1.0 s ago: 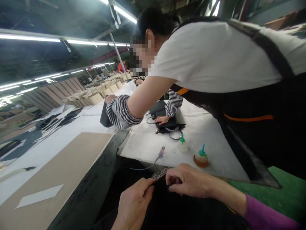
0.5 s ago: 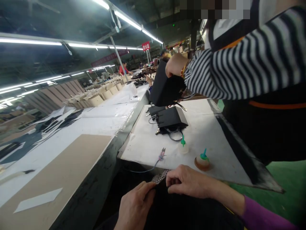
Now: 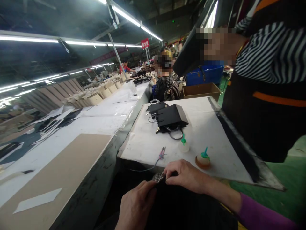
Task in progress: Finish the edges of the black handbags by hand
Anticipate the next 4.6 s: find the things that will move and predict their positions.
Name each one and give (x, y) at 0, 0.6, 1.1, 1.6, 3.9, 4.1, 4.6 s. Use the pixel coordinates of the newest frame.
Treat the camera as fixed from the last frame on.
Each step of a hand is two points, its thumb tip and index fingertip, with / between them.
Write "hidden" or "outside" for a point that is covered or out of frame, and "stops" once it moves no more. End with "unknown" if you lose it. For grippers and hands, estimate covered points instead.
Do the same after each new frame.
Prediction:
black fabric handbag piece: (173, 208) (165, 207) (167, 205) (170, 205) (176, 206) (179, 206) (189, 214)
left hand: (151, 189)/(158, 185) (146, 186)/(152, 182) (156, 184)/(155, 185) (160, 184)/(158, 183) (152, 191)/(164, 178) (165, 192)/(170, 180) (179, 193)/(178, 187)
right hand: (168, 182)/(167, 184) (163, 180)/(161, 181) (166, 179)/(164, 180) (167, 180)/(165, 181) (212, 212)/(202, 207) (212, 210)/(204, 206) (222, 215)/(212, 207)

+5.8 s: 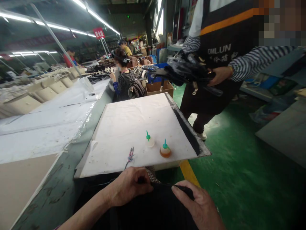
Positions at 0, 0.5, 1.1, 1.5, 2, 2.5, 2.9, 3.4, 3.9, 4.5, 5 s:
black fabric handbag piece: (154, 208) (155, 210) (157, 211) (157, 212) (155, 213) (150, 209) (150, 209) (155, 212) (138, 209) (136, 202) (137, 203)
left hand: (151, 188)/(148, 188) (164, 193)/(163, 194) (160, 192)/(157, 194) (160, 190)/(154, 193) (160, 193)/(155, 195) (144, 188)/(144, 189) (145, 186)/(144, 189) (147, 192)/(153, 195) (134, 200)/(136, 182) (128, 186)/(131, 182) (136, 187)/(138, 185)
right hand: (173, 186)/(173, 193) (170, 193)/(167, 190) (171, 193)/(165, 186) (171, 193)/(164, 185) (164, 192)/(159, 196) (166, 190)/(160, 189) (167, 190)/(161, 189) (171, 191)/(166, 191) (152, 188)/(146, 183) (152, 185)/(147, 183) (147, 182)/(147, 186)

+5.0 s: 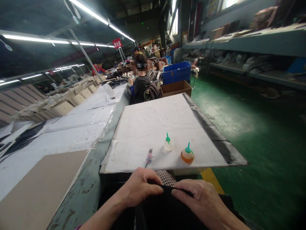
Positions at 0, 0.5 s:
black fabric handbag piece: (165, 210) (158, 208)
left hand: (162, 191)/(164, 190) (155, 198)/(159, 181)
right hand: (174, 188)/(173, 193) (165, 186)/(165, 193)

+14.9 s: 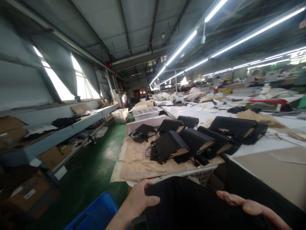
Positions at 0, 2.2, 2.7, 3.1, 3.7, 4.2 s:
black fabric handbag piece: (191, 206) (176, 190) (174, 193) (173, 196) (174, 195) (182, 190)

